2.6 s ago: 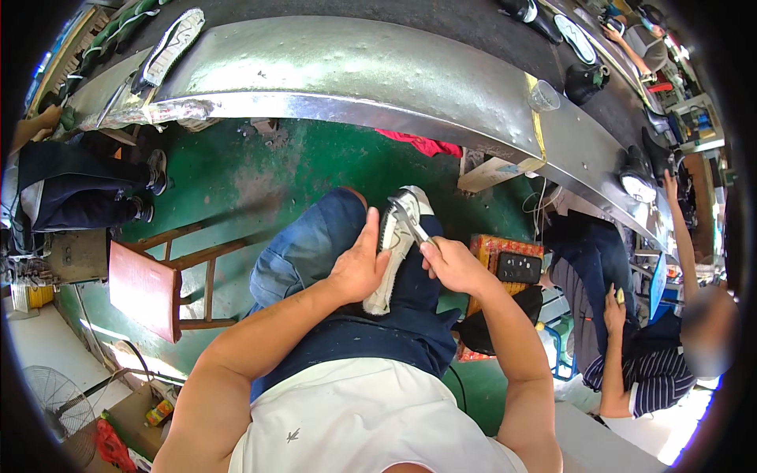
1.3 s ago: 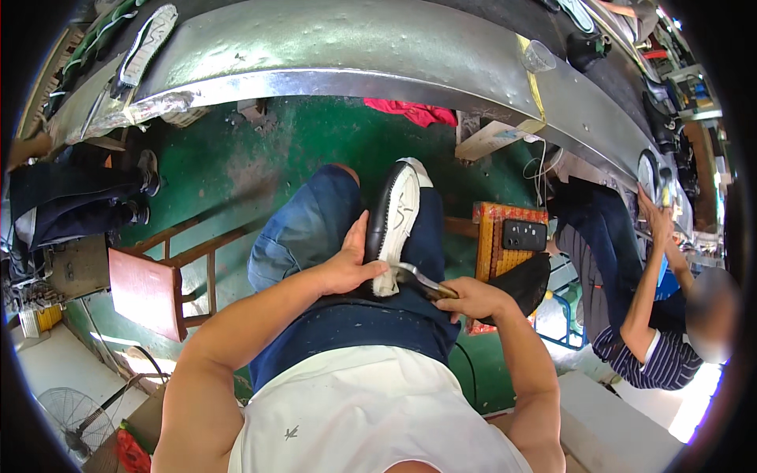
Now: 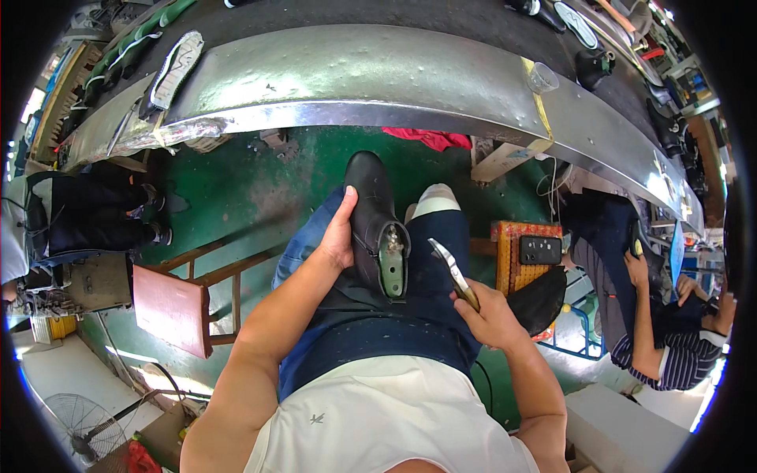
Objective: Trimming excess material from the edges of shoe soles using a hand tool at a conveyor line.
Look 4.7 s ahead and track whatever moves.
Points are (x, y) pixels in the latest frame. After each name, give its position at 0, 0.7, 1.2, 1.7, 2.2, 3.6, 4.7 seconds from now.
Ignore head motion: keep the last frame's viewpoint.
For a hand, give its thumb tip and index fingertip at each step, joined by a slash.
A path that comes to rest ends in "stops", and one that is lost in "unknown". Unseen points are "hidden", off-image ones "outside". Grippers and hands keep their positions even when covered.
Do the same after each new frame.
metal lasting pliers: (455, 276) (434, 251) (375, 139) (416, 220) (497, 120) (505, 106) (505, 106)
black ankle boot on green last: (376, 225) (350, 195) (317, 62) (312, 60) (302, 68) (347, 235) (346, 246)
left hand: (346, 186)/(388, 203) (339, 162)/(333, 159) (345, 45)/(303, 27) (344, 39)/(306, 19) (322, 46)/(299, 49) (323, 207)/(348, 213) (333, 221)/(341, 225)
right hand: (459, 304)/(458, 288) (449, 275)/(450, 253) (368, 147)/(371, 166) (411, 244)/(407, 245) (505, 147)/(522, 130) (412, 266)/(409, 261) (363, 294)/(368, 249)

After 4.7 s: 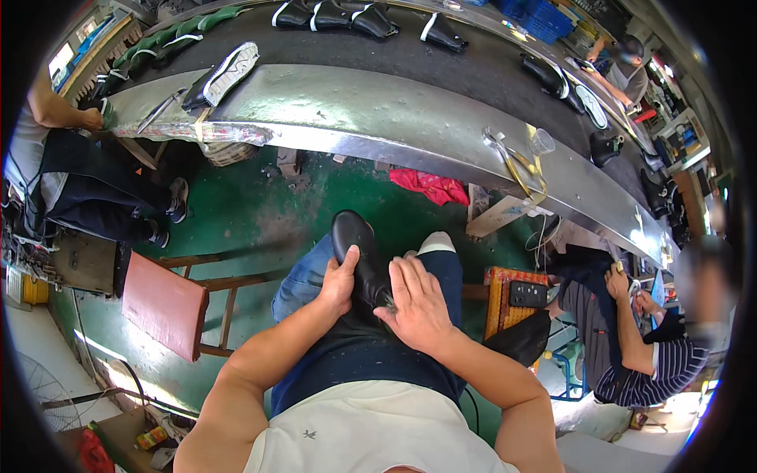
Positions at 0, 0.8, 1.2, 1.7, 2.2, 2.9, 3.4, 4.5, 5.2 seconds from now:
metal lasting pliers: (512, 163) (512, 163) (502, 180) (385, 234) (415, 223) (501, 130) (497, 122) (502, 126) (510, 200)
black ankle boot on green last: (364, 267) (354, 247) (344, 240) (352, 241) (348, 239) (366, 54) (425, 67) (451, 71) (451, 71)
black ankle boot on green last: (442, 33) (442, 33) (442, 33) (442, 33) (442, 33) (442, 33) (442, 33) (491, 38) (483, 158)
left hand: (353, 245)/(354, 253) (339, 213)/(360, 227) (327, 208)/(344, 222) (337, 206)/(353, 222) (333, 210)/(351, 224) (364, 19)/(378, 40) (433, 58)/(421, 57) (472, 31)/(462, 34) (419, 137)/(414, 143)
right hand: (379, 307)/(392, 265) (501, 164)/(525, 148) (511, 194)/(514, 176) (406, 243)/(408, 231) (409, 246)/(420, 231) (499, 152)/(509, 139) (496, 157)/(505, 143) (492, 160)/(500, 142) (511, 213)/(485, 210)

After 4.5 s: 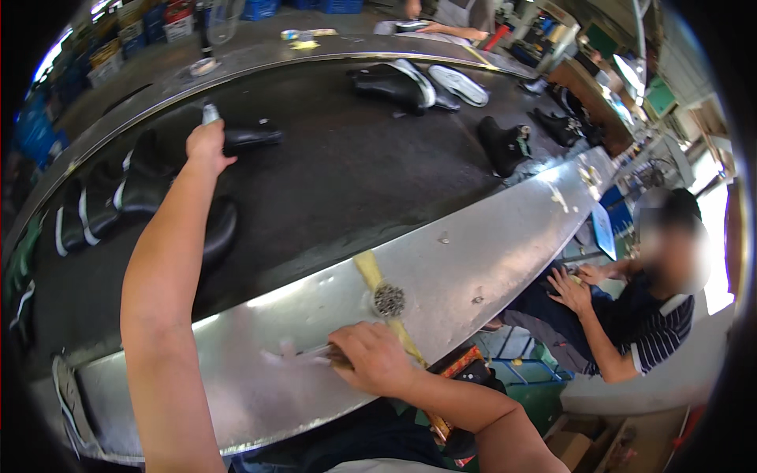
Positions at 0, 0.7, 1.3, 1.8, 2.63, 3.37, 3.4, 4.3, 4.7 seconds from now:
metal lasting pliers: (317, 356) (378, 432) outside outside outside (364, 471) (365, 472) (374, 443) (383, 439)
black ankle boot on green last: (218, 231) (218, 231) (218, 231) (218, 231) (218, 231) (218, 231) (218, 231) (238, 253) (248, 411)
black ankle boot on green last: (234, 132) outside outside outside outside (336, 469) (335, 469) (346, 460) (346, 460)
left hand: (221, 115)/(216, 123) outside outside outside/(293, 451) outside/(313, 457) (315, 455)/(307, 436) (314, 456)/(306, 437) (196, 225)/(190, 233) (262, 398)/(236, 372)
right hand: (337, 366)/(332, 339) (396, 423)/(364, 434) outside outside/(357, 472) outside outside outside (372, 452)/(373, 456) (378, 457)/(375, 451)

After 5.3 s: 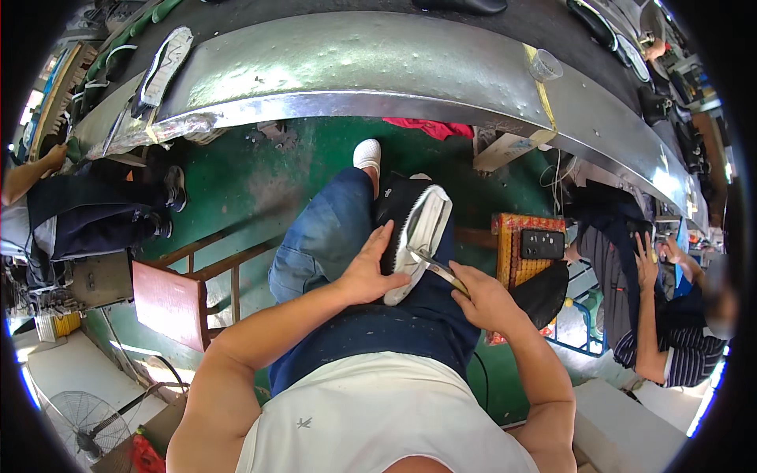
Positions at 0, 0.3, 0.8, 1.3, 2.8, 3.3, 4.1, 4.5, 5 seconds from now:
metal lasting pliers: (441, 272) (442, 265) (425, 274) (429, 247) (432, 201) (413, 228) (468, 254) (450, 266) (451, 241)
black ankle boot on green last: (413, 236) (414, 236) (409, 238) (415, 238) (402, 235) (401, 236) (396, 231) (414, 240) (412, 241)
left hand: (405, 280)/(386, 221) (406, 281)/(381, 228) (402, 283)/(375, 230) (405, 284)/(378, 231) (397, 239)/(398, 206) (382, 250)/(363, 227) (438, 187)/(417, 134) (401, 238)/(394, 215) (399, 235)/(400, 226)
right hand: (456, 294)/(453, 262) (461, 288)/(458, 255) (439, 297)/(432, 273) (453, 272)/(468, 265) (442, 222)/(444, 222) (420, 244)/(425, 250) (459, 272)/(450, 272) (453, 294)/(449, 287) (447, 270)/(447, 266)

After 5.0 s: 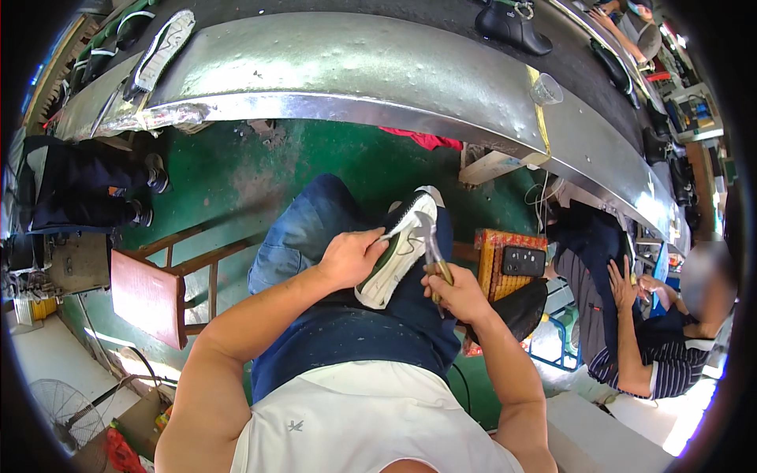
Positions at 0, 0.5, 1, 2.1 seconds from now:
metal lasting pliers: (434, 254) (431, 279) (433, 269) (434, 259)
left hand: (383, 245)/(384, 236) (386, 267)/(379, 268) (378, 251)/(380, 228) (398, 262)/(382, 212)
right hand: (429, 283)/(428, 278) (444, 303)/(444, 282) (454, 288)/(465, 277) (437, 281)/(437, 270)

